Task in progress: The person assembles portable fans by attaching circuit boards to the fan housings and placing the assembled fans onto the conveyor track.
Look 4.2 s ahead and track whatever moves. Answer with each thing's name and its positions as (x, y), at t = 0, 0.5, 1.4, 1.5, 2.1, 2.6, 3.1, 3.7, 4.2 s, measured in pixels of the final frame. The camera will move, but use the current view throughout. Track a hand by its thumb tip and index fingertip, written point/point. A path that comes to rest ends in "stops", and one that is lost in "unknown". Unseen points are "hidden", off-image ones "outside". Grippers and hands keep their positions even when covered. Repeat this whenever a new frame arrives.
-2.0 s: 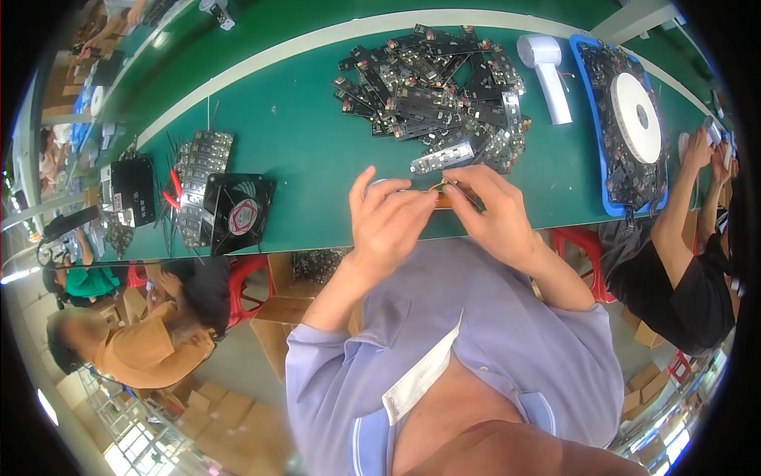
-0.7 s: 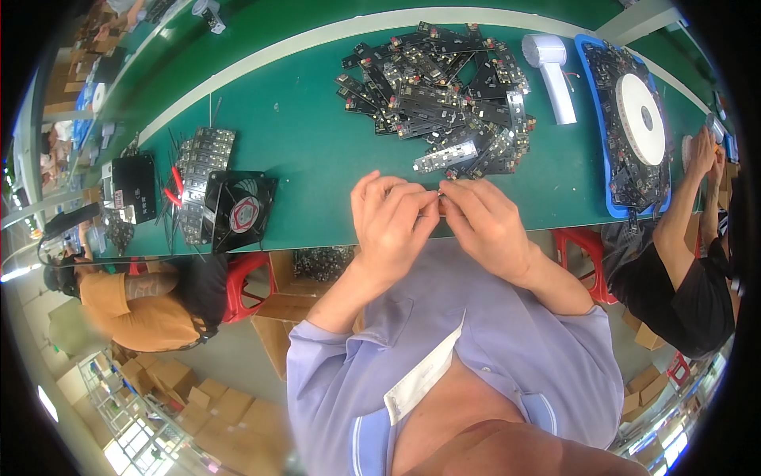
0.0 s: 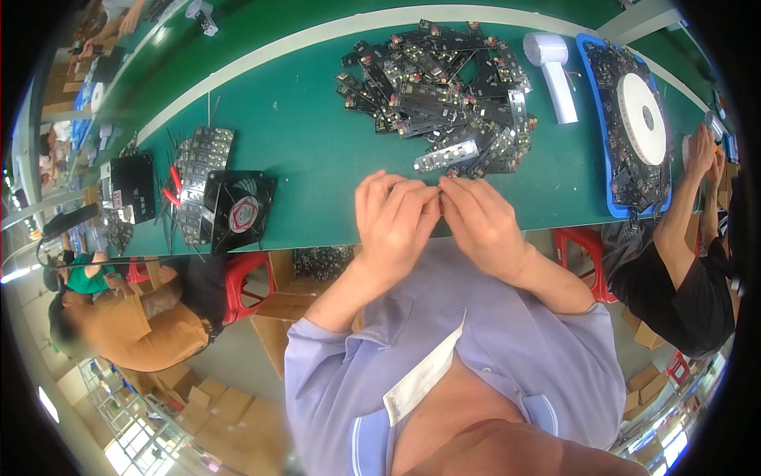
lavender handheld fan housing: (416, 203) (415, 204) (414, 206) (413, 206) (414, 202) (420, 203) outside outside outside
black circuit board: hidden hidden (428, 204) (427, 204) (429, 201) (437, 201) outside outside outside
left hand: (432, 197)/(432, 191) (429, 201)/(429, 195) (412, 220)/(418, 209) (409, 221)/(418, 208) (412, 218)/(416, 204) (416, 216)/(418, 195) (399, 168)/(396, 145) (377, 144)/(377, 130) (508, 43)/(512, 21)
right hand: (448, 202)/(445, 180) (443, 203)/(444, 184) (448, 222)/(444, 209) (447, 221)/(444, 209) (450, 216)/(448, 204) (443, 220)/(437, 206) outside unknown

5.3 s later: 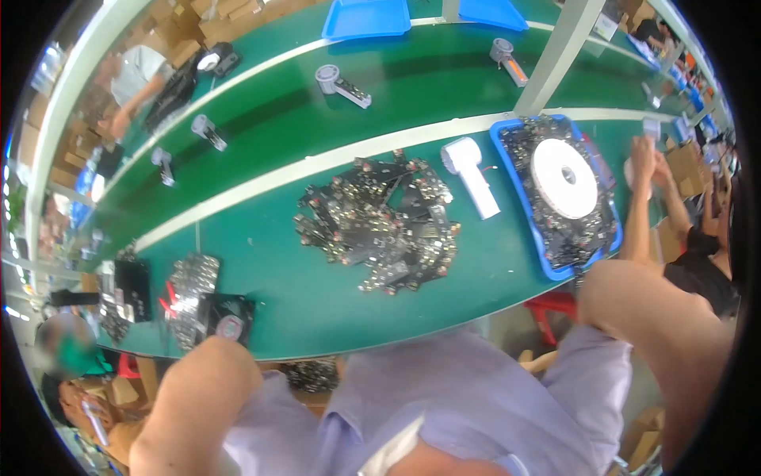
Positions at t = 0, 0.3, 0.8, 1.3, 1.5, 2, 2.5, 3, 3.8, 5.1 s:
lavender handheld fan housing: (471, 174) (471, 174) (479, 163) (340, 315) (336, 314) (349, 310) (350, 320) (342, 320) (341, 316) (354, 318)
black circuit board: hidden hidden (375, 238) (283, 270) (336, 267) (383, 269) (393, 288) (388, 293) (378, 313) (396, 317)

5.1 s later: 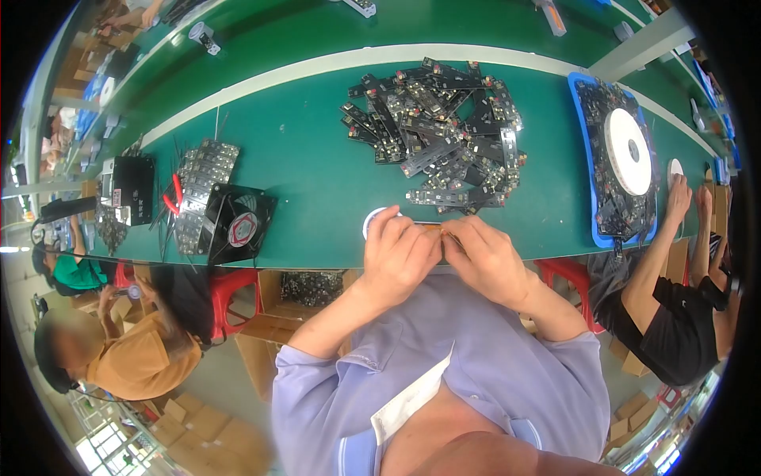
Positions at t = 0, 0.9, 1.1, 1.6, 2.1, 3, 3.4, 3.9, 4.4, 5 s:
left hand: (434, 240)/(436, 232) (429, 240)/(438, 231) (430, 239)/(436, 228) (423, 246)/(431, 235) (418, 240)/(423, 230) (427, 239)/(426, 236) stops
right hand: (449, 244)/(447, 226) (447, 242)/(445, 227) (448, 239)/(449, 223) (444, 233)/(445, 219) (450, 228)/(449, 211) (441, 241)/(440, 220) stops

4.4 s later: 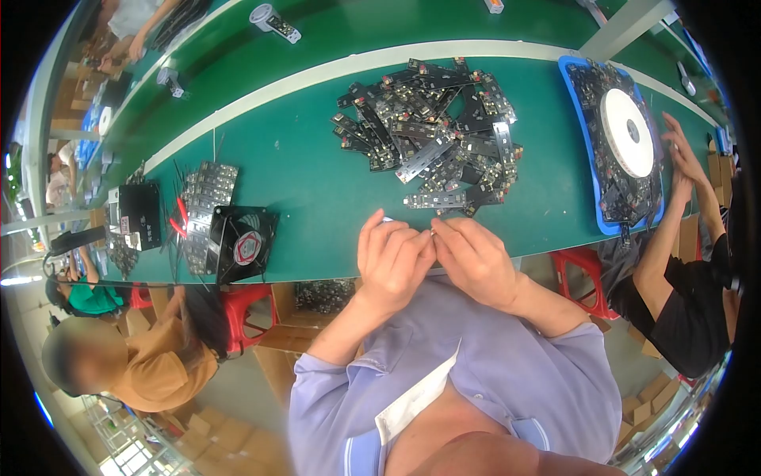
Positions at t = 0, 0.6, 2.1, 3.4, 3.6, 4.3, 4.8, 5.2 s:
lavender handheld fan housing: (411, 239) (412, 239) (410, 244) (419, 247) (417, 249) outside outside outside
black circuit board: hidden hidden (425, 246) (428, 243) (428, 245) outside outside outside
lavender handheld fan housing: (493, 5) (493, 5) (493, 5) (493, 5) (493, 5) (493, 5) outside (377, 233)
left hand: (426, 241)/(426, 232) (424, 240)/(428, 231) (404, 253)/(409, 238) (415, 256)/(416, 243) (418, 258)/(420, 241) (403, 213)/(401, 199) (361, 195)/(345, 176) (374, 242)/(357, 212)
right hand: (440, 243)/(436, 220) (441, 240)/(439, 218) (426, 260)/(419, 238) (444, 264)/(432, 241) (449, 265)/(434, 246) (390, 0)/(396, 1) (405, 9)/(414, 11) (354, 97)/(368, 88)

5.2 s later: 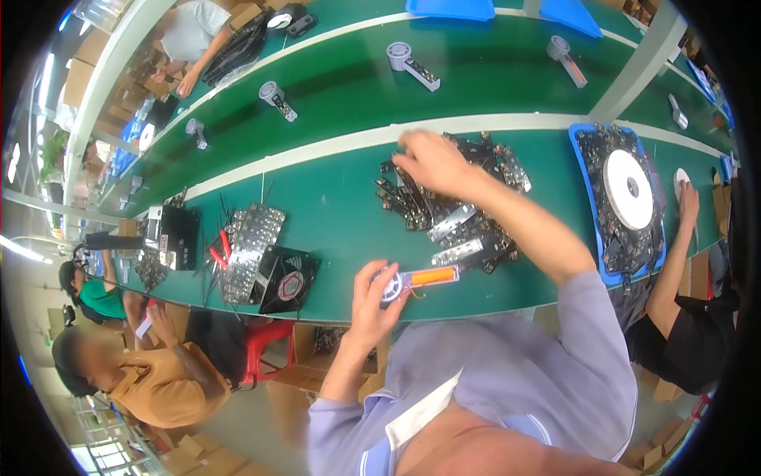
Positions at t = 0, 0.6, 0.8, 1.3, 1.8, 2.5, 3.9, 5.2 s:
lavender handheld fan housing: (414, 281) (429, 290) (438, 298) (435, 293) (439, 292) (427, 289) (434, 292) (424, 287)
black circuit board: hidden (446, 147) (472, 193) (479, 242) (471, 278) (457, 257) hidden hidden
left hand: (405, 291)/(394, 264) (421, 301)/(414, 281) (425, 307)/(423, 290) (417, 303)/(407, 278) (422, 306)/(428, 300) (427, 307)/(438, 298) (422, 311)/(433, 307) (423, 295)/(423, 293)
right hand: (398, 166)/(409, 159) (460, 124)/(456, 122) (492, 179)/(485, 171) (495, 269)/(492, 242) (489, 291)/(478, 273) (461, 277)/(462, 266) (430, 199)/(418, 182) (438, 293)/(436, 283)

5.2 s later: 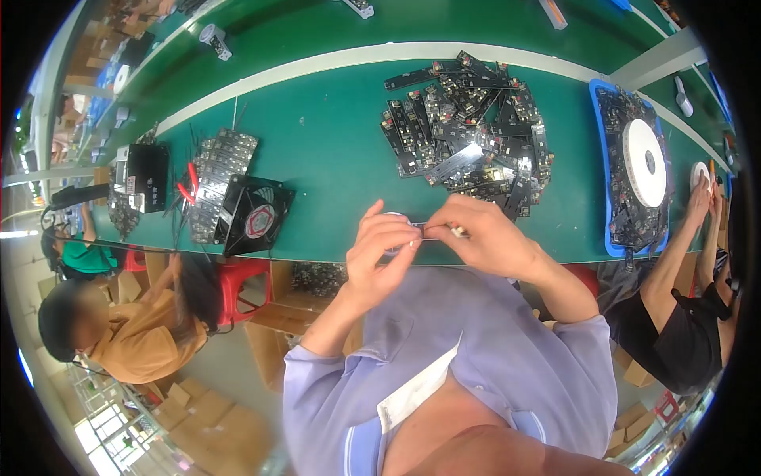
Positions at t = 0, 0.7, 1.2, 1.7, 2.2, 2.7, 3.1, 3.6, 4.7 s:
black circuit board: (457, 231) (481, 241) (470, 205) (456, 219) (453, 214) (459, 224) (458, 224) (458, 226) hidden
left hand: (413, 239)/(413, 236) (417, 254)/(429, 246) (420, 228)/(420, 221) (426, 227)/(423, 219) (427, 226)/(424, 220) (429, 224)/(428, 219) (428, 223)/(428, 220) (429, 221)/(430, 214) (429, 226)/(432, 223)
right hand: (431, 238)/(430, 225) (456, 242)/(455, 226) (458, 206)/(448, 194) (455, 218)/(446, 198) (447, 217)/(439, 196) (449, 224)/(445, 203) (448, 226)/(448, 207) (448, 227)/(446, 206) (447, 228)/(443, 214)

